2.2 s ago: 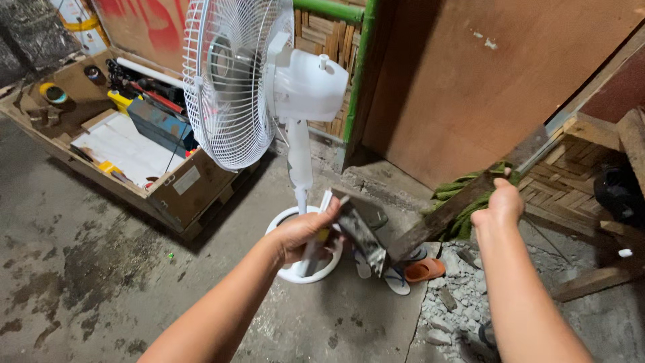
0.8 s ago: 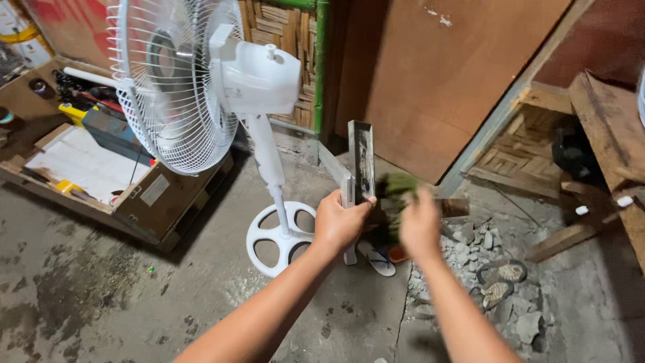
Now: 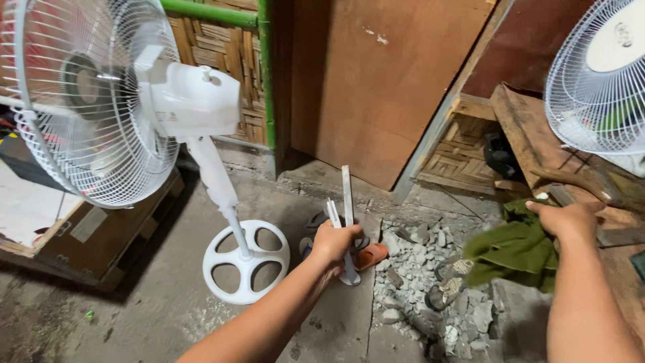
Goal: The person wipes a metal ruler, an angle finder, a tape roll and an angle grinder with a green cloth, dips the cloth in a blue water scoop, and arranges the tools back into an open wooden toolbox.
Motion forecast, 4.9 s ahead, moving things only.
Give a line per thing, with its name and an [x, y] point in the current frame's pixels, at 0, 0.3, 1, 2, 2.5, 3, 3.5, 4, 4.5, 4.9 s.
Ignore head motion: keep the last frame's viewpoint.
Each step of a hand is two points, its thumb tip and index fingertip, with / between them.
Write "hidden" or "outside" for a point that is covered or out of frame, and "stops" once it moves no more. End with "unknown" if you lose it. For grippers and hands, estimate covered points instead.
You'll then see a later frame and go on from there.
green cloth: [514, 252] [515, 258] [558, 249] [291, 248] [167, 258] [101, 259] outside [65, 196] outside outside
silver angle finder: [334, 216] [340, 207] [358, 189] [188, 251] [80, 292] outside outside outside outside outside
large rusty try square with thick grey handle: [348, 202] [351, 192] [369, 184] [196, 243] [76, 278] outside outside outside outside outside
slim dark metal try square: [574, 207] [543, 204] [614, 186] [259, 310] [140, 257] [60, 270] outside outside outside outside
left hand: [361, 231]/[357, 225] [377, 222]/[364, 223] [393, 207]/[387, 204] [229, 246]/[220, 244] [127, 278]/[110, 277] [24, 299]/[14, 297] outside outside outside outside
right hand: [530, 203]/[601, 205] [529, 215]/[597, 219] [610, 217]/[631, 206] [299, 198]/[290, 195] [151, 222]/[151, 213] [74, 222]/[80, 233] outside [53, 143]/[56, 144] outside outside

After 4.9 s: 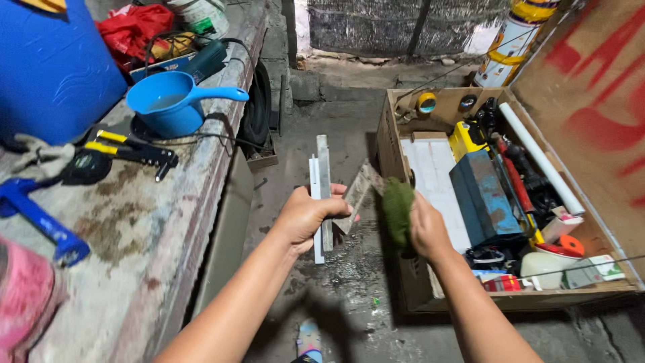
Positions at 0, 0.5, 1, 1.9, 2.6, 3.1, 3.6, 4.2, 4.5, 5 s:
green cloth: [397, 212] [456, 168] [441, 91] [437, 77] [454, 40] [416, 78] [393, 90] [409, 57] [409, 102] [387, 77]
silver angle finder: [314, 182] [293, 114] [331, 86] [357, 78] [369, 58] [360, 65] [358, 62] [365, 65] [363, 76] [350, 77]
large rusty try square with thick grey handle: [324, 176] [302, 109] [336, 74] [359, 69] [386, 62] [379, 65] [372, 58] [387, 69] [384, 82] [368, 79]
slim dark metal try square: [364, 182] [352, 124] [374, 78] [441, 53] [383, 47] [372, 56] [371, 50] [363, 47] [363, 71] [343, 60]
left hand: [345, 206]/[345, 191] [322, 126]/[326, 123] [358, 94]/[353, 88] [382, 71]/[374, 81] [387, 39]/[386, 40] [371, 40]/[373, 40] [360, 35]/[362, 35] [380, 39]/[382, 47] [381, 54]/[382, 62] [360, 56]/[360, 67]
right hand: [411, 203]/[411, 199] [490, 151]/[471, 147] [471, 89]/[450, 88] [463, 75]/[450, 71] [439, 66]/[432, 82] [431, 96]/[428, 84] [414, 127]/[397, 103] [407, 81]/[403, 68] [422, 92]/[412, 109] [394, 91]/[394, 91]

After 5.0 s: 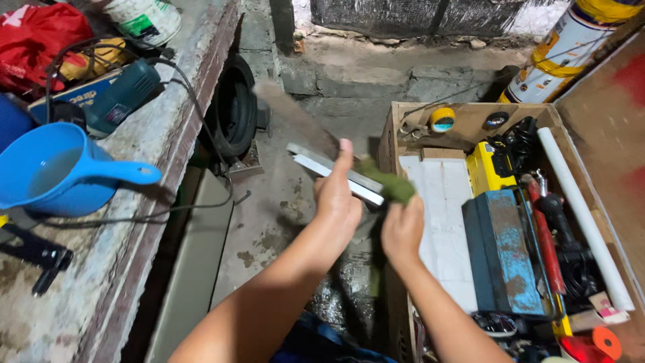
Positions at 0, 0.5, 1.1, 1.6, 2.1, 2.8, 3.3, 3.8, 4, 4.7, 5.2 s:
green cloth: [389, 188] [409, 161] [415, 171] [431, 208] [427, 211] [412, 149] stops
silver angle finder: [328, 173] [341, 89] [396, 61] [420, 51] [420, 55] [422, 60] [417, 47] [427, 34] [432, 30] [431, 9] outside
large rusty try square with thick grey handle: [358, 179] [347, 85] [401, 60] [426, 48] [425, 55] [427, 60] [419, 60] [429, 44] [431, 43] [435, 12] outside
slim dark metal try square: [321, 138] [355, 68] [414, 50] [436, 45] [436, 53] [436, 61] [423, 76] [428, 70] [431, 65] [459, 82] [448, 105]
left hand: [345, 144]/[347, 152] [367, 83]/[356, 90] [416, 60]/[415, 66] [438, 49]/[438, 56] [437, 54]/[437, 60] [437, 61]/[438, 68] [437, 40]/[440, 52] [450, 23]/[450, 36] [452, 22]/[453, 35] [445, 7]/[444, 21] outside
right hand: [402, 193]/[403, 183] [442, 149]/[426, 148] [436, 163]/[433, 168] [437, 200]/[452, 209] [423, 211]/[444, 213] [412, 135]/[422, 147] [388, 107]/[400, 113] [411, 99]/[418, 95] [409, 98]/[420, 90] [444, 85]/[447, 91] [443, 106]/[441, 112]

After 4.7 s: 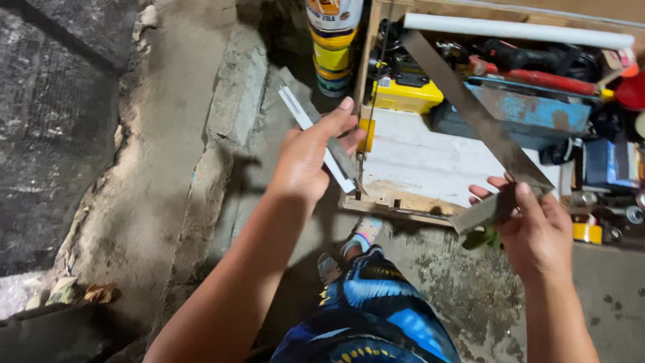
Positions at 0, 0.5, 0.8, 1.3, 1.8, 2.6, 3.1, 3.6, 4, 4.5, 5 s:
silver angle finder: [305, 126] [264, 89] [309, 90] [316, 111] [329, 114] [328, 105] [328, 110] [330, 113] [330, 107] [368, 94] [389, 106]
large rusty try square with thick grey handle: [321, 121] [282, 88] [323, 100] [332, 117] [344, 120] [345, 107] [344, 109] [345, 113] [346, 108] [396, 104] [429, 127]
slim dark metal try square: [509, 156] [425, 155] [412, 147] [405, 159] [389, 125] hidden hidden hidden hidden hidden hidden
left hand: [345, 107]/[346, 114] [310, 94]/[310, 98] [351, 131]/[337, 114] [350, 144]/[333, 133] [357, 150]/[342, 136] [354, 139]/[340, 127] [353, 138]/[342, 132] [354, 142]/[340, 133] [358, 136]/[346, 119] [405, 146]/[381, 117] [417, 158]/[385, 124]
right hand: [521, 186]/[508, 179] [437, 166]/[428, 167] [420, 153]/[412, 157] [411, 169]/[405, 168] [391, 130]/[385, 133] [353, 124]/[350, 119] [350, 129]/[347, 126] [349, 154]/[349, 146] [370, 141]/[370, 137] [376, 173]/[372, 145] [390, 181]/[399, 166]

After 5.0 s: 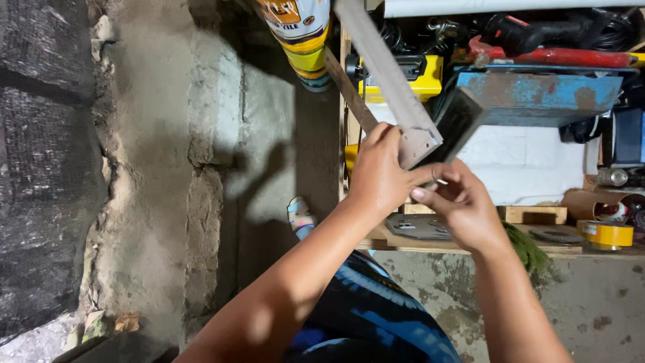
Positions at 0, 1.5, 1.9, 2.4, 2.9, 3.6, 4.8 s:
silver angle finder: [405, 109] [446, 98] [411, 84] [421, 105] [323, 125] [311, 124] [329, 149]
large rusty try square with thick grey handle: [456, 126] [477, 165] [454, 174] [478, 175] [417, 132] [362, 103] [375, 103]
left hand: [447, 168]/[403, 130] [501, 149]/[462, 101] [449, 135]/[428, 119] [476, 152]/[438, 124] [377, 138]/[337, 100] [355, 138]/[326, 110] [365, 166]/[338, 138]
right hand: [415, 190]/[422, 171] [496, 193]/[474, 170] [440, 206]/[471, 157] [469, 210]/[471, 194] [413, 156]/[418, 152] [354, 114]/[354, 116] [377, 104]/[360, 122]

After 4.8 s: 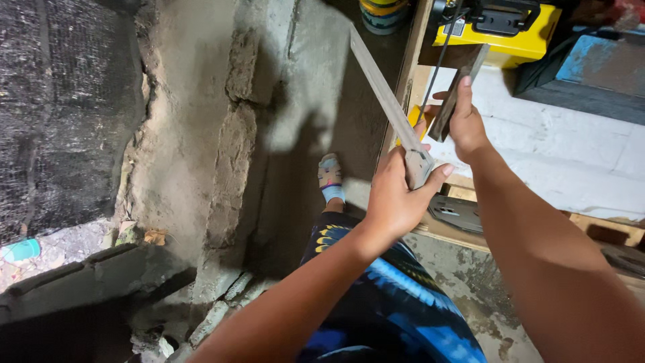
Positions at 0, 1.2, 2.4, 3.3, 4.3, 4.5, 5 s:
silver angle finder: [405, 136] [396, 129] [378, 114] [387, 110] [327, 106] [337, 111] [342, 111]
large rusty try square with thick grey handle: [464, 76] [468, 66] [473, 65] [479, 80] [433, 120] [433, 119] [445, 126]
yellow tape roll: [417, 121] [428, 127] [421, 125] [430, 117] [381, 85] [391, 98] [396, 103]
left hand: [451, 169]/[419, 123] [418, 148]/[407, 124] [412, 127]/[386, 100] [414, 129]/[413, 104] [369, 114]/[356, 96] [377, 126]/[369, 108] [385, 127]/[378, 110]
right hand: [469, 79]/[435, 96] [445, 90]/[441, 94] [463, 95]/[452, 103] [468, 106]/[454, 112] [415, 162]/[417, 156] [418, 161]/[421, 154] [430, 161]/[432, 155]

